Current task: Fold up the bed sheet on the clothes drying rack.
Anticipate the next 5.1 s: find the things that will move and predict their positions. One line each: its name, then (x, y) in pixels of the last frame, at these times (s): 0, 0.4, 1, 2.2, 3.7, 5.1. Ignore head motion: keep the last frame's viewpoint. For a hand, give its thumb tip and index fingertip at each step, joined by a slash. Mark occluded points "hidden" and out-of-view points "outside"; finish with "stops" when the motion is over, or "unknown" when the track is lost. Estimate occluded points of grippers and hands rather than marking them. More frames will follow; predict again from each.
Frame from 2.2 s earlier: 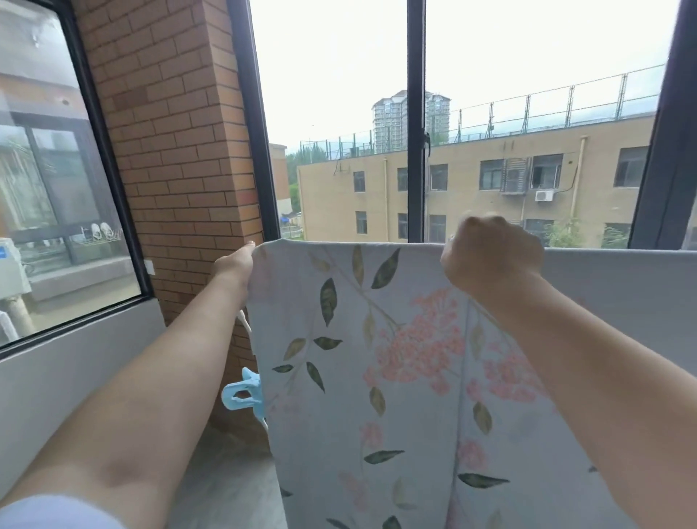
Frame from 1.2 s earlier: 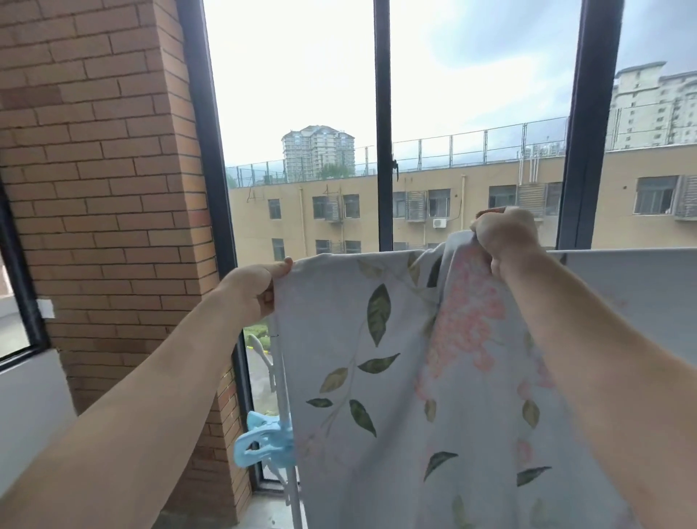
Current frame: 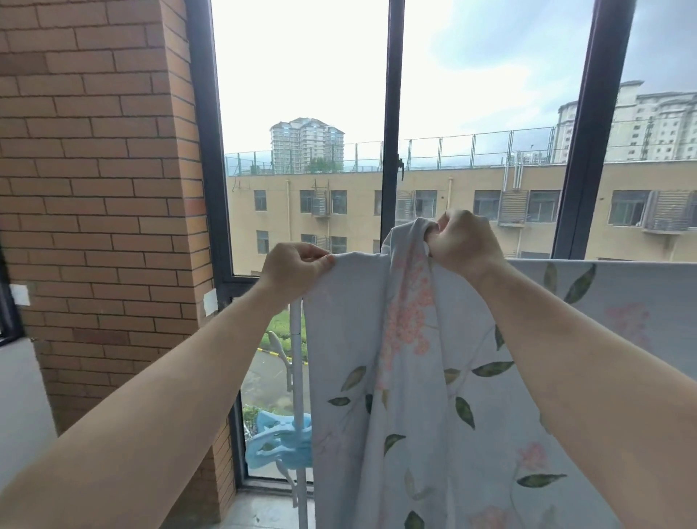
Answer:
grey floral bed sheet: (468, 393) (462, 386) (439, 382) (480, 412) (405, 422) (449, 409)
left hand: (334, 255)/(333, 256) (330, 249)/(330, 253) (332, 251)/(331, 256) (350, 253)/(374, 256) (293, 254)/(295, 264) (346, 238)/(372, 252)
right hand: (428, 223)/(438, 233) (420, 220)/(429, 235) (387, 232)/(375, 229) (387, 213)/(368, 229) (274, 268)/(289, 257) (347, 233)/(365, 243)

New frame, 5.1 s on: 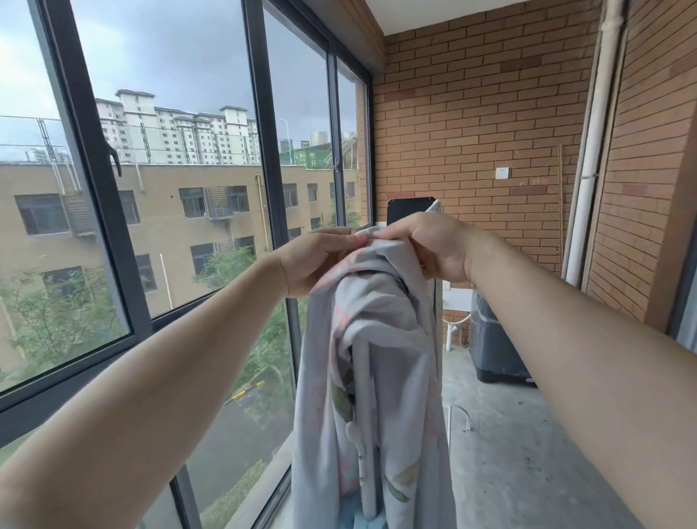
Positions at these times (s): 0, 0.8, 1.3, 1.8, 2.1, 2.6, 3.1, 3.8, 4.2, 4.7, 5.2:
grey floral bed sheet: (387, 371) (396, 337) (398, 333) (404, 364) (411, 415) (406, 465) (395, 489) (386, 492) (378, 498) (379, 486) (389, 479)
left hand: (368, 242)/(384, 250) (401, 222)/(400, 232) (394, 233)/(396, 236) (356, 272)/(356, 271) (349, 312)/(354, 318) (355, 380)/(324, 376) (313, 382)/(318, 347) (280, 393)/(286, 414) (334, 377)/(300, 376) (322, 337)/(298, 343) (319, 335)/(329, 291)
right hand: (372, 234)/(360, 245) (404, 221)/(404, 227) (415, 235)/(408, 233) (404, 256)/(408, 253) (406, 287)/(407, 296) (389, 349)/(404, 344) (406, 333)/(420, 341) (369, 319)/(371, 324) (343, 305)/(354, 303) (378, 325)/(376, 323) (426, 337)/(424, 320)

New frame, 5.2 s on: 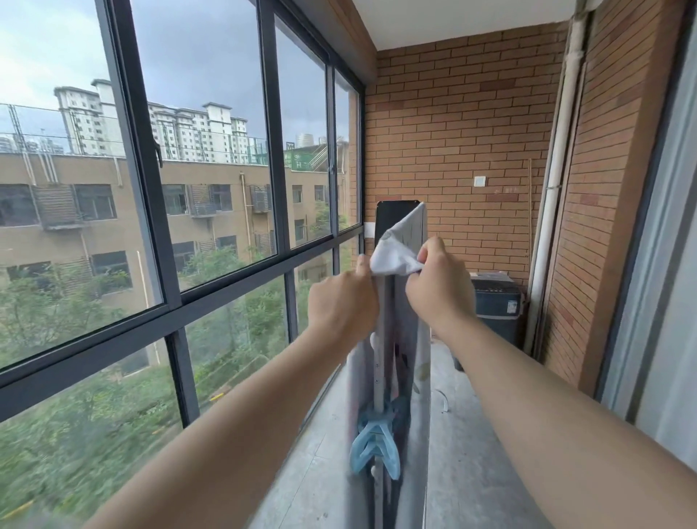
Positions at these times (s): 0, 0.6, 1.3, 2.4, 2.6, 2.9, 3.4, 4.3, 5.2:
grey floral bed sheet: (399, 360) (397, 366) (391, 356) (303, 321) (303, 321) (303, 321) (303, 321) (303, 321) (443, 233)
left hand: (355, 273)/(359, 248) (373, 282)/(352, 301) (319, 280)/(313, 293) (459, 242)/(457, 241) (492, 266)/(497, 265) (529, 257)/(533, 259) (511, 244)/(517, 247) (464, 226)/(463, 226) (425, 211)/(424, 209)
right hand: (422, 275)/(422, 263) (403, 287)/(402, 281) (430, 293)/(429, 294) (477, 262)/(471, 285) (534, 259)/(524, 278) (574, 242)/(567, 259) (546, 237)/(541, 248) (479, 218)/(478, 224) (426, 204)/(425, 209)

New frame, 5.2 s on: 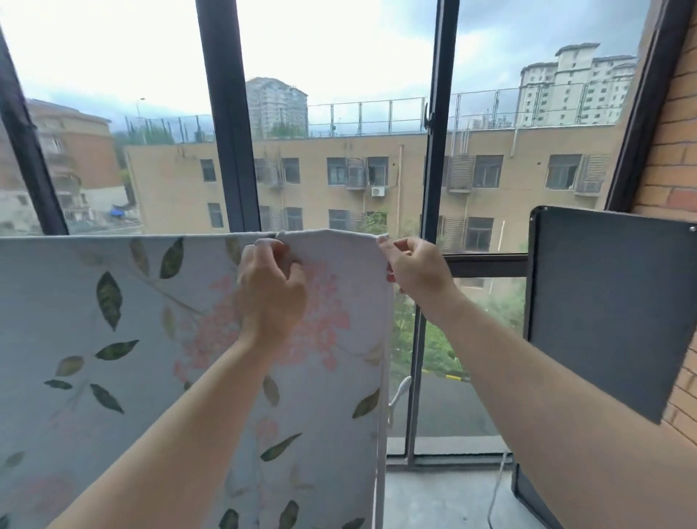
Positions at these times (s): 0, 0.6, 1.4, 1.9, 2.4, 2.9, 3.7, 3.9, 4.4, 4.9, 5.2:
grey floral bed sheet: (196, 376) (218, 393) (239, 379) (249, 379) (270, 361) (299, 357) (367, 350) (365, 350) (326, 353) (287, 348) (275, 354)
left hand: (292, 261)/(285, 254) (251, 239)/(253, 257) (295, 234)/(302, 239) (319, 229)/(332, 240) (352, 207)/(366, 212) (377, 217)/(377, 213) (422, 218)/(426, 218) (427, 216)/(423, 219) (350, 214)/(359, 223) (298, 223)/(293, 220) (271, 227)/(265, 224)
right hand: (380, 236)/(384, 256) (380, 229)/(386, 234) (381, 225)/(387, 237) (376, 227)/(378, 238) (359, 219)/(338, 222) (349, 217)/(333, 217) (396, 195)/(363, 216) (390, 194)/(364, 218) (346, 209)/(359, 218) (301, 215)/(298, 235) (286, 239)/(285, 238)

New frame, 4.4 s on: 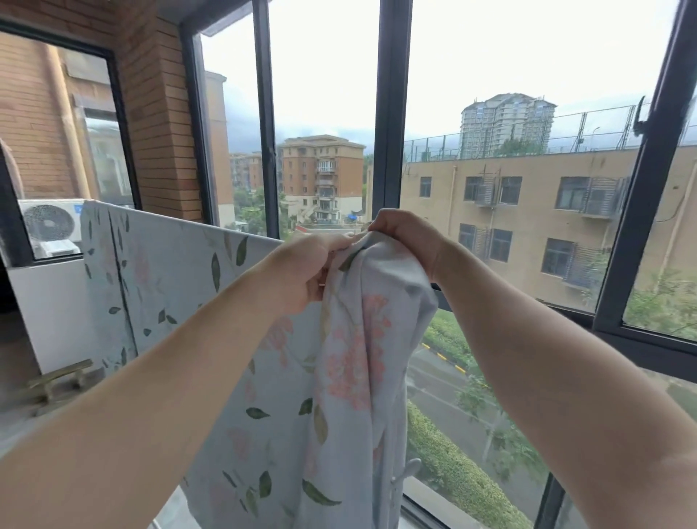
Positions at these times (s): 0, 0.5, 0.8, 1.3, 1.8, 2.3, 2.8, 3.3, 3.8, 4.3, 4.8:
grey floral bed sheet: (272, 371) (257, 351) (253, 352) (226, 345) (226, 355) (224, 369) (215, 369) (232, 369) (235, 371) (234, 366) (224, 362)
left hand: (354, 239)/(368, 251) (315, 240)/(310, 236) (296, 240)/(285, 236) (343, 261)/(325, 276) (365, 321)/(349, 336) (363, 294)/(349, 319) (376, 315)/(366, 326) (388, 310)/(393, 313) (394, 310)/(406, 305) (395, 287)/(381, 292) (422, 259)/(413, 277)
right hand: (370, 233)/(369, 245) (327, 233)/(316, 252) (315, 254)/(309, 253) (344, 253)/(337, 252) (387, 318)/(388, 286) (405, 285)/(405, 259) (413, 296)/(419, 303) (427, 315)/(439, 306) (417, 298)/(423, 308) (416, 294)/(436, 321) (418, 304)/(424, 321)

